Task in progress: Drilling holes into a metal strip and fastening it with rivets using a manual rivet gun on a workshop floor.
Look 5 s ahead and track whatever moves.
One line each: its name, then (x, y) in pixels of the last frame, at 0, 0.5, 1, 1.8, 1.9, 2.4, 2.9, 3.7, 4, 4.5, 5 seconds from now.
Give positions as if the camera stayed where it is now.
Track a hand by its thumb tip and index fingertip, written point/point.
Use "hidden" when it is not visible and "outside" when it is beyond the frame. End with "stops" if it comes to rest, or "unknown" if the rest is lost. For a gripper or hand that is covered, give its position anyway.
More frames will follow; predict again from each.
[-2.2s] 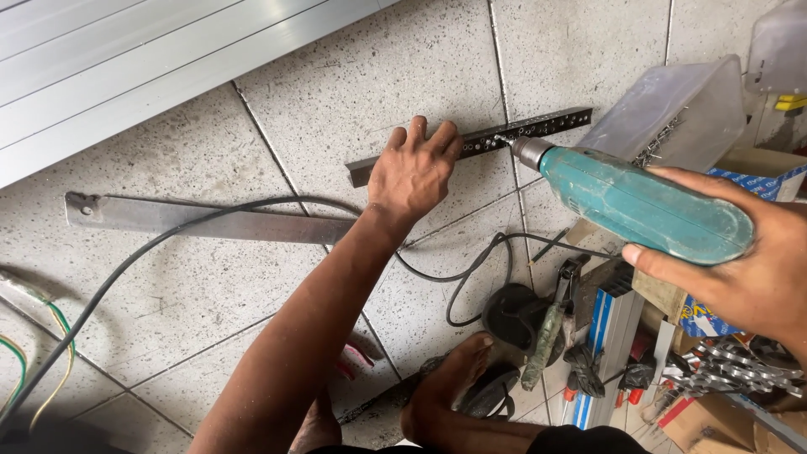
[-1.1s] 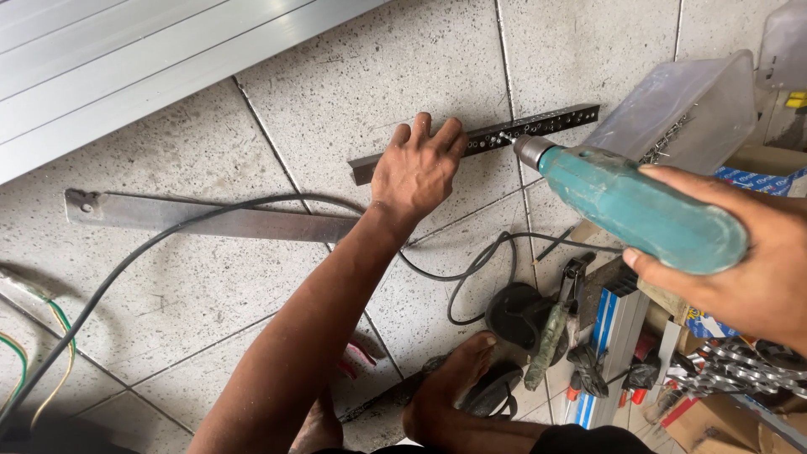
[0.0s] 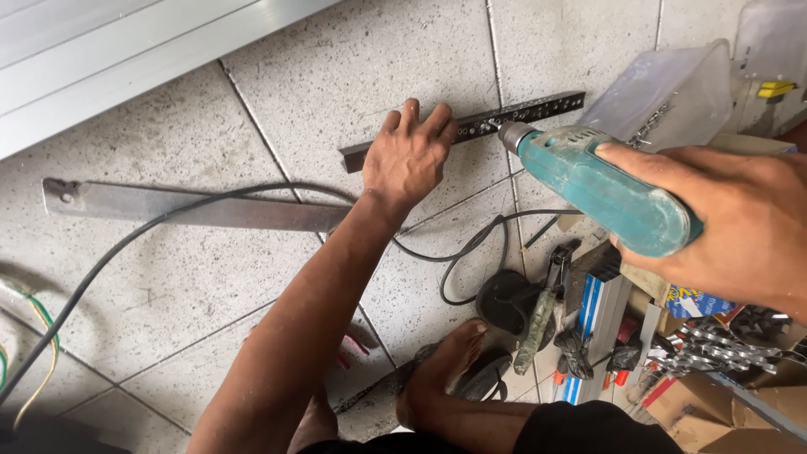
teal electric drill: (599, 185) (599, 295) (600, 273) (425, 317) (444, 314) (439, 307) (451, 309) (443, 295) stops
manual rivet gun with wrapped handles: (546, 306) (546, 306) (546, 306) (546, 306) (546, 306) (549, 284) (621, 309) (547, 222) (545, 215) (541, 214) (528, 220)
black perforated metal strip: (463, 130) (461, 128) (427, 148) stops
left hand: (436, 142)/(435, 134) (429, 139)/(430, 130) (451, 182)/(438, 162) (489, 253)/(489, 268) (490, 249)/(488, 264) (482, 260)/(449, 253) (475, 263)/(459, 249) (564, 168)/(551, 182) (560, 162)/(549, 180) (538, 152)/(543, 169) (528, 159)/(531, 180)
right hand: (640, 232)/(622, 148) (634, 345)/(625, 259) (628, 329)/(632, 256) (466, 333)/(452, 326) (499, 330)/(515, 318) (533, 318)/(575, 289) (601, 324)/(595, 307) (523, 252)/(531, 261) (523, 247)/(536, 261) (526, 247)/(535, 230) (514, 267)/(510, 262)

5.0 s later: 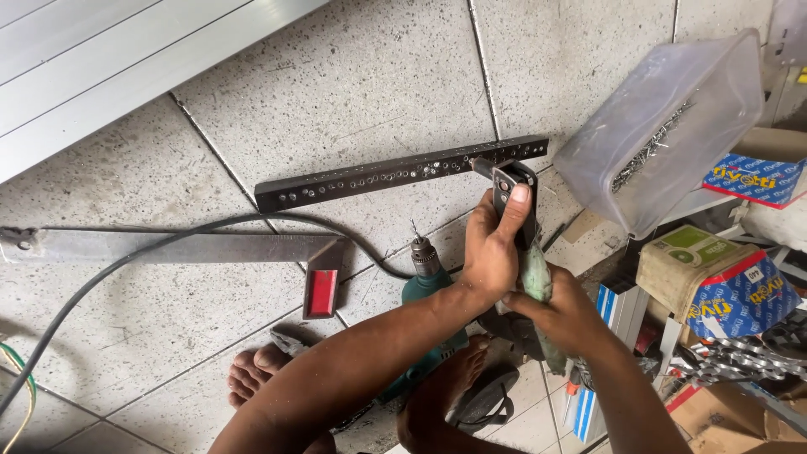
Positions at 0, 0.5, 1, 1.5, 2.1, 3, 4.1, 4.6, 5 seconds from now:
manual rivet gun with wrapped handles: (527, 250) (563, 244) (524, 243) (537, 259) (535, 257) (536, 241) outside outside outside
black perforated metal strip: (403, 173) (403, 173) (403, 173) (403, 173) (403, 173) (412, 174) (413, 191) stops
left hand: (523, 187)/(531, 206) (521, 195)/(531, 210) (519, 195)/(535, 206) (525, 199)/(535, 215) (519, 192)/(536, 211) (406, 185)/(390, 171) outside unknown
right hand: (513, 298)/(510, 290) (625, 315)/(608, 274) (508, 291)/(521, 281) (506, 319)/(522, 301) (542, 322)/(533, 286) (504, 279)/(525, 296) (662, 201)/(676, 172) (601, 152)/(604, 139) (704, 150)/(701, 149)

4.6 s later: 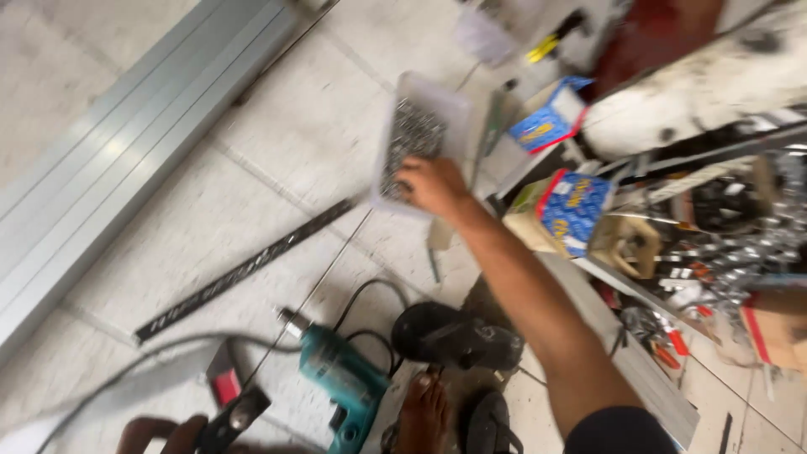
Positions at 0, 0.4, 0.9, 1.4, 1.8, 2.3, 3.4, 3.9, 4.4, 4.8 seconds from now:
manual rivet gun with wrapped handles: (306, 398) (287, 388) (262, 375) (251, 381) (289, 353) (413, 252) (391, 263) (402, 270) (395, 266) (393, 260)
silver blind rivet: hidden (433, 162) (372, 302) (369, 295) (352, 248) (336, 203) hidden hidden hidden hidden
right hand: (404, 189)/(403, 181) (438, 154)/(440, 153) (382, 297)/(392, 277) (356, 315)/(351, 268) (280, 348)/(283, 319) (391, 283)/(398, 262) (389, 269)/(394, 237) (428, 313)/(427, 291) (441, 289)/(411, 255) (428, 302)/(440, 290)

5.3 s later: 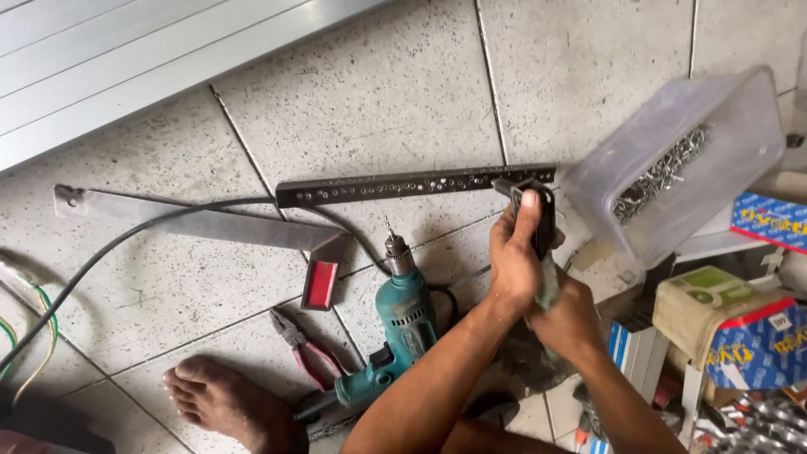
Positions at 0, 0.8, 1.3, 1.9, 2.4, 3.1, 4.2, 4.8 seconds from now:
manual rivet gun with wrapped handles: (542, 250) (545, 263) (548, 254) (728, 401) (602, 318) (487, 312) (478, 314) (694, 402)
silver blind rivet: hidden hidden hidden hidden hidden hidden (642, 316) (570, 226)
left hand: (532, 197)/(548, 221) (470, 194)/(523, 196) (443, 177)/(507, 193) (502, 267)/(546, 242) (665, 351)/(606, 309) (531, 318)/(528, 293) (516, 316)/(540, 273) outside/(777, 372)
right hand: (519, 304)/(527, 295) (519, 314)/(530, 314) (519, 300)/(535, 312) outside/(780, 384) (665, 179)/(688, 151) (670, 161)/(677, 156) (617, 329)/(668, 307) (562, 305)/(598, 265)

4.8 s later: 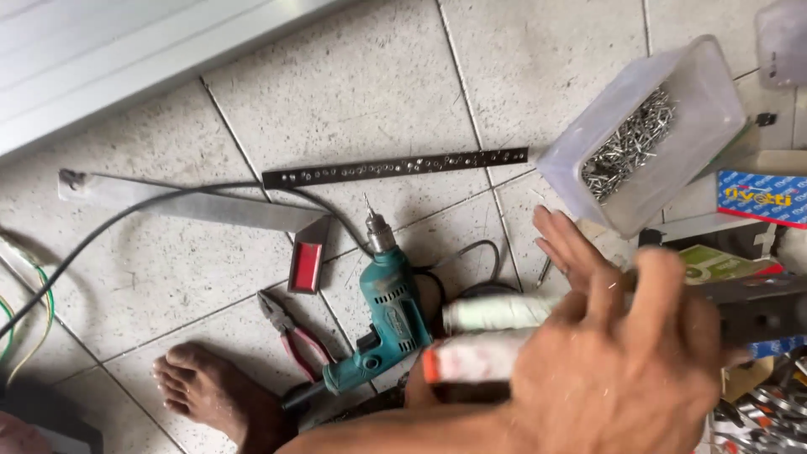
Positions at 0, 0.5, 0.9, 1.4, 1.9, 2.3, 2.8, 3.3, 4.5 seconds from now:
manual rivet gun with wrapped handles: (605, 325) (544, 224) (527, 222) (522, 225) (523, 244) (532, 244) (519, 238) (523, 240) (513, 243)
silver blind rivet: (520, 203) (486, 164) (479, 164) hidden hidden hidden hidden hidden hidden
left hand: (712, 328)/(674, 291) (554, 199)/(552, 185) (514, 178)/(524, 178) (500, 174)/(516, 178) (496, 179)/(514, 185) (498, 185)/(514, 192) (503, 186)/(520, 196) (505, 185)/(518, 202) (425, 175)/(431, 167)
right hand: (528, 287)/(556, 244) (540, 270)/(558, 259) (528, 266)/(551, 238) (514, 286)/(518, 274) (519, 305)/(520, 276) (615, 346)/(620, 331) (507, 294)/(526, 279) (500, 299)/(517, 280) (493, 289)/(513, 274)

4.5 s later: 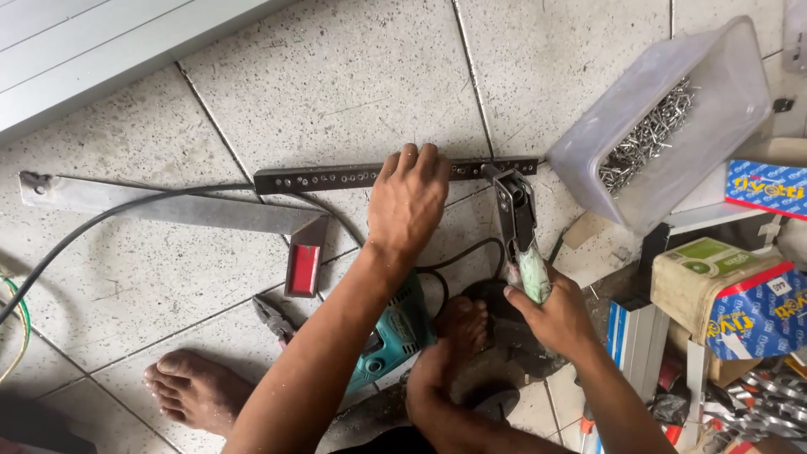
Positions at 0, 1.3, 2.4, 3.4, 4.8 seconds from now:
manual rivet gun with wrapped handles: (522, 242) (600, 321) (537, 311) (639, 353) (560, 242)
black perforated metal strip: (396, 174) (431, 184) (431, 184) (431, 184) (414, 182)
silver blind rivet: hidden hidden (791, 344) outside hidden
left hand: (432, 175)/(438, 165) (654, 351)/(637, 315) (599, 328)/(583, 264) (655, 365)/(655, 318) (498, 180)/(503, 164)
right hand: (502, 292)/(521, 274) (679, 208)/(700, 176) (786, 345)/outside (565, 335)/(589, 274) (550, 239)/(583, 222)

